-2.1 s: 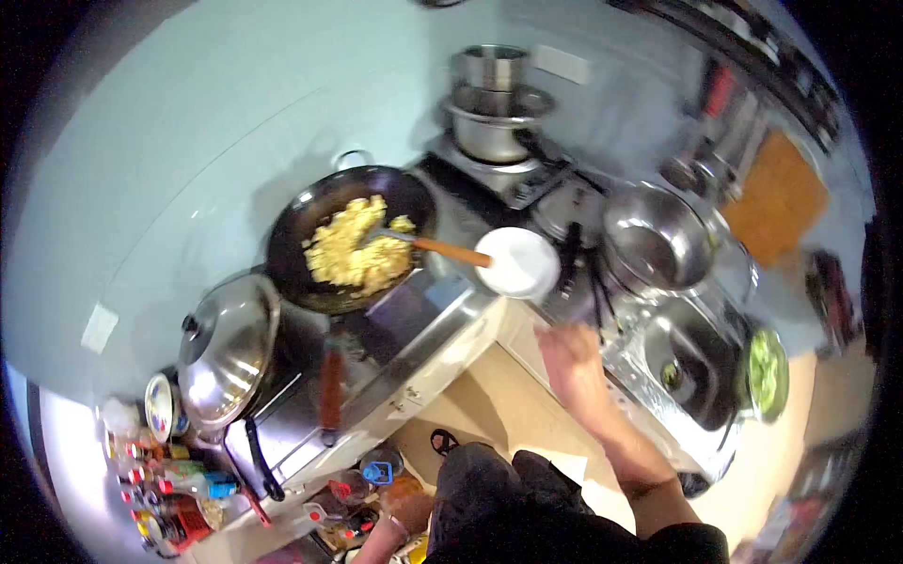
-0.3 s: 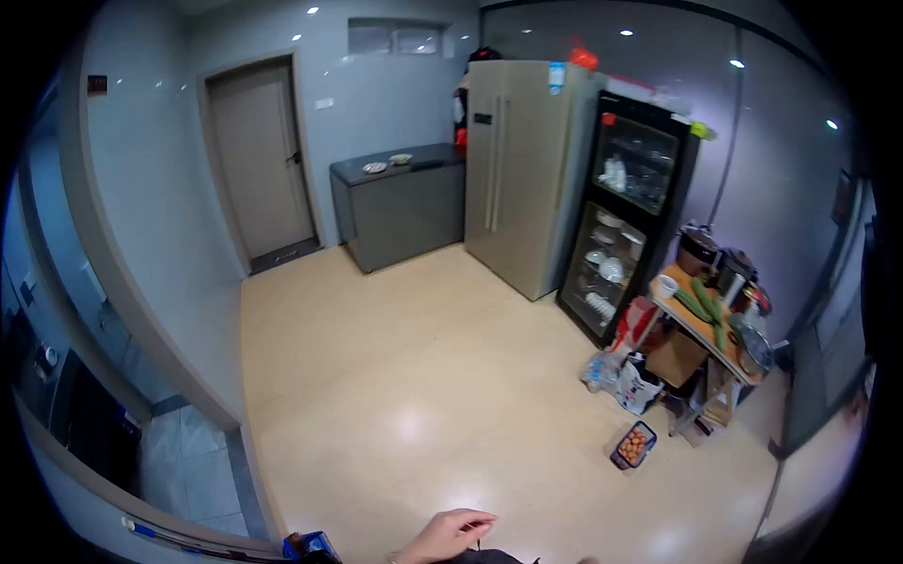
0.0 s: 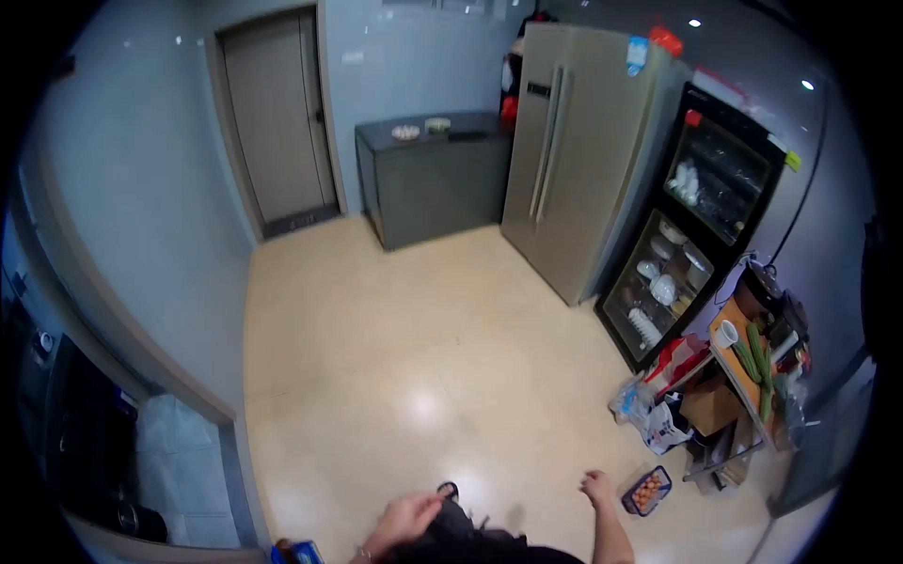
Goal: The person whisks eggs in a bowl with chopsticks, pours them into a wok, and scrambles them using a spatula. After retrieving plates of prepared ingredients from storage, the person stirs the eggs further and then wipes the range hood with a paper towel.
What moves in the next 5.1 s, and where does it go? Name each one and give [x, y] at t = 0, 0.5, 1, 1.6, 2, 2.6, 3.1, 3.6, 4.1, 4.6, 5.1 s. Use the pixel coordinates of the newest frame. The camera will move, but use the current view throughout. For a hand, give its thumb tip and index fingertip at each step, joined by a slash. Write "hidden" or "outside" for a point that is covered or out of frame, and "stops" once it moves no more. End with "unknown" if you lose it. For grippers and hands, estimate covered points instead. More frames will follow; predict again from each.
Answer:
blue-patterned plate of pale food chunks: [406, 133] [406, 133] [406, 133] [406, 133] [408, 131] [405, 141] [412, 146] [401, 150] [396, 146] [337, 145] [289, 149]
green bowl of brown shredded food: [437, 124] [437, 124] [437, 124] [437, 124] [437, 123] [401, 115] [410, 126] [387, 124] [387, 136] [356, 140] [309, 142]
clear plastic wrap: hidden hidden [436, 127] [436, 127] [437, 127] [399, 118] [408, 128] [385, 126] [386, 140] [356, 144] [309, 145]
left hand: [440, 507]/[442, 499] [464, 274]/[466, 271] [416, 196]/[411, 194] [393, 139]/[389, 143] [398, 140]/[397, 142] [406, 144]/[398, 147] [419, 143]/[411, 146] [411, 150]/[404, 153] [405, 147]/[399, 150] [342, 149]/[336, 151] [290, 153]/[285, 156]
right hand: [584, 481]/[581, 478] [535, 441]/[537, 447] [489, 226]/[487, 227] [455, 152]/[453, 155] [439, 130]/[443, 134] [412, 124]/[412, 123] [413, 131]/[411, 131] [393, 128]/[388, 128] [394, 139]/[388, 141] [364, 143]/[361, 144] [318, 144]/[316, 145]

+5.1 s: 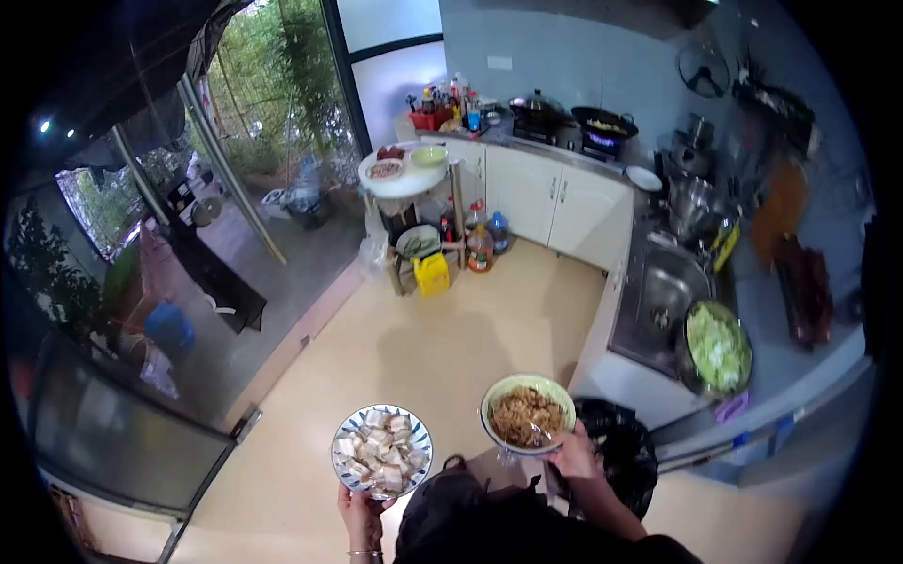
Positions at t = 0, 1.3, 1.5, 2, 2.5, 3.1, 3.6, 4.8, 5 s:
blue-patterned plate of pale food chunks: [382, 453] [385, 148] stops
green bowl of brown shredded food: [528, 415] [521, 131] [525, 120] [520, 112] [536, 129] [529, 119] [523, 112] [624, 190] [637, 191]
clear plastic wrap: [528, 415] [523, 133] [525, 121] [522, 118] [534, 118] [529, 127] [522, 117] [590, 430] [583, 419]
left hand: [367, 491]/[358, 469] [385, 153]/[386, 154] [377, 162]/[378, 167] [493, 108]/[497, 114] [516, 99]/[515, 100] [509, 117]/[515, 120] [508, 114]/[513, 114] [610, 183]/[614, 184] [624, 187]/[628, 188]
right hand: [556, 437]/[560, 414] [529, 138]/[543, 140] [528, 127]/[542, 128] [526, 117]/[538, 115] [544, 132]/[557, 129] [542, 120]/[553, 118] [524, 110]/[525, 105] [602, 499]/[599, 509] [634, 484]/[624, 502]

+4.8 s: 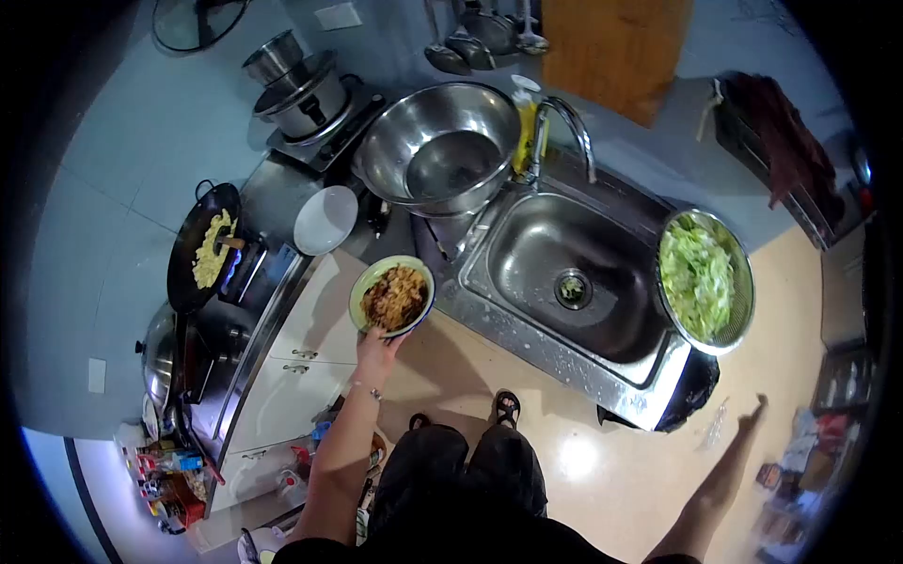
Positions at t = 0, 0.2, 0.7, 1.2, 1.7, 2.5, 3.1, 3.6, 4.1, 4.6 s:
metal spatula with wooden handle: [229, 241] [229, 241] [229, 241] [175, 213] [196, 203] [181, 267] [179, 226] [159, 258] [173, 275] [191, 225]
green bowl of brown shredded food: [392, 296] [393, 267] [395, 249] stops
left hand: [383, 328]/[377, 313] [388, 294]/[385, 282] [345, 369]/[346, 352] [291, 462]/[285, 448] [289, 440]/[277, 426] [303, 442]/[293, 427] [296, 441]/[291, 428] stops
right hand: [755, 403]/[757, 403] [792, 410]/[793, 412] [244, 296]/[232, 271] [164, 202]/[167, 191] [181, 189]/[185, 177] [182, 257]/[179, 254] [171, 202]/[175, 197] [159, 241]/[154, 241] [175, 263]/[169, 260] [176, 205]/[180, 197]

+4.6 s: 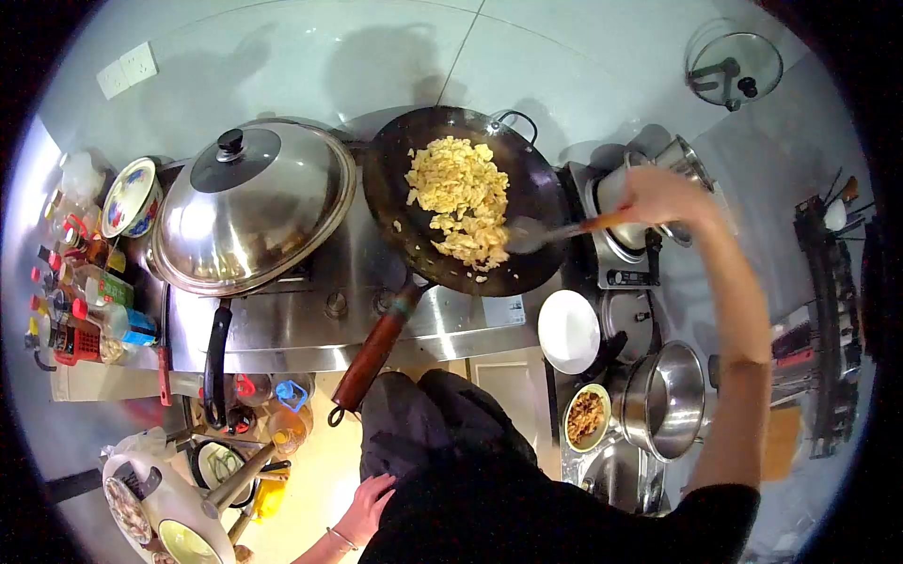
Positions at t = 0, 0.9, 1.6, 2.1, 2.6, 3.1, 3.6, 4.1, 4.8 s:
metal spatula with wooden handle: [576, 228] [504, 216] [530, 249] [541, 201] [505, 160] [489, 230] [479, 237] [527, 208] [557, 203]
left hand: [387, 501]/[394, 486] [387, 501]/[394, 486] [380, 502]/[386, 486] [377, 495]/[383, 480] [372, 498]/[379, 485] [369, 498]/[378, 485] [367, 496]/[375, 485] [370, 492]/[380, 480] [373, 499]/[380, 485]
right hand: [623, 217]/[627, 212] [573, 251]/[567, 236] [575, 270]/[574, 267] [597, 212]/[594, 211] [574, 200]/[554, 179] [531, 263]/[525, 254] [534, 269]/[526, 263] [571, 202]/[592, 196] [623, 194]/[619, 190]

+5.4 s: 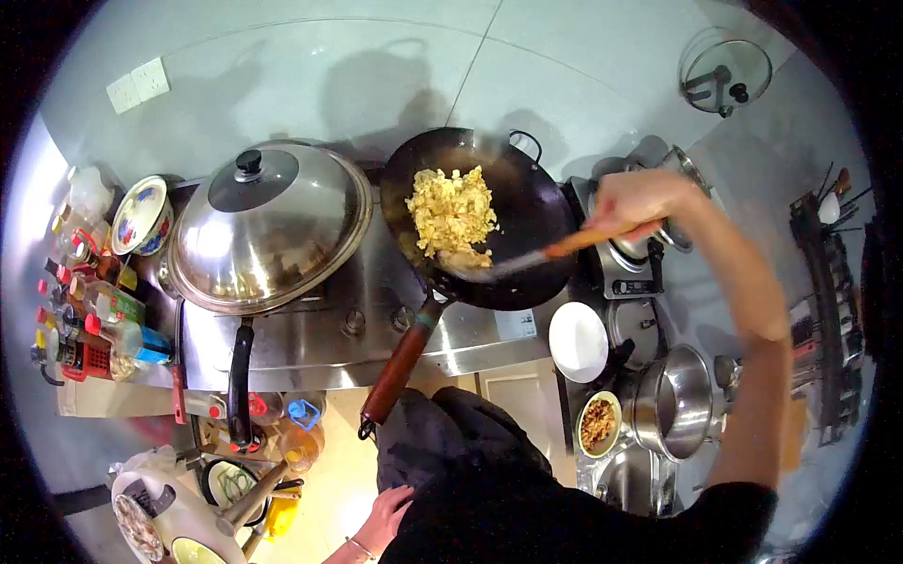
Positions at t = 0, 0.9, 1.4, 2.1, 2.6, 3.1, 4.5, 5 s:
metal spatula with wooden handle: [539, 255] [551, 261] [526, 264] [539, 235] [526, 183] [504, 207] [518, 285] [519, 290]
left hand: [405, 510]/[411, 497] [402, 512]/[410, 497] [403, 518]/[409, 502] [396, 513]/[403, 501] [390, 517]/[398, 503] [387, 510]/[396, 496] [358, 507]/[363, 492] [359, 506]/[366, 493]
right hand: [598, 229]/[614, 239] [594, 287]/[566, 269] [571, 288]/[566, 282] [592, 238]/[600, 228] [583, 197]/[575, 190] [545, 270]/[546, 259] [564, 312]/[562, 321] [562, 319]/[558, 315]

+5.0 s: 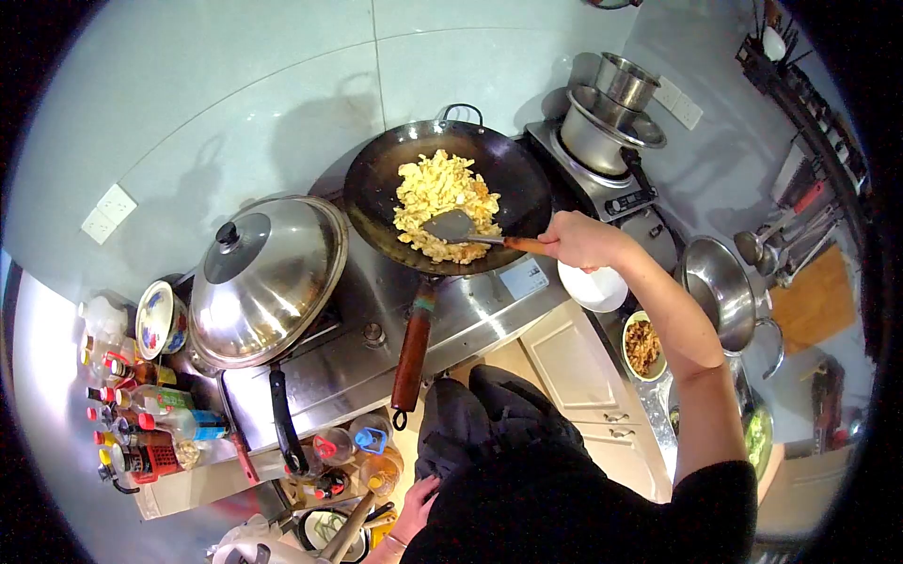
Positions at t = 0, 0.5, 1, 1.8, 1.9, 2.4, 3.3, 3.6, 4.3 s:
metal spatula with wooden handle: [499, 241] [574, 191] [553, 179] [452, 154] [489, 155] [532, 169] [481, 219] [511, 238] [529, 219]
left hand: [438, 500]/[440, 486] [448, 495]/[448, 482] [471, 493]/[469, 481] [484, 493]/[484, 480] [483, 493]/[485, 480] [482, 493]/[484, 481] [475, 487]/[475, 473] [470, 489]/[469, 474] [466, 494]/[463, 471]
right hand: [549, 251]/[546, 250] [610, 170]/[624, 164] [578, 138]/[569, 137] [519, 143]/[512, 141] [551, 132]/[536, 133] [549, 130]/[565, 128] [535, 223]/[523, 214] [571, 231]/[538, 225] [635, 425]/[631, 418]

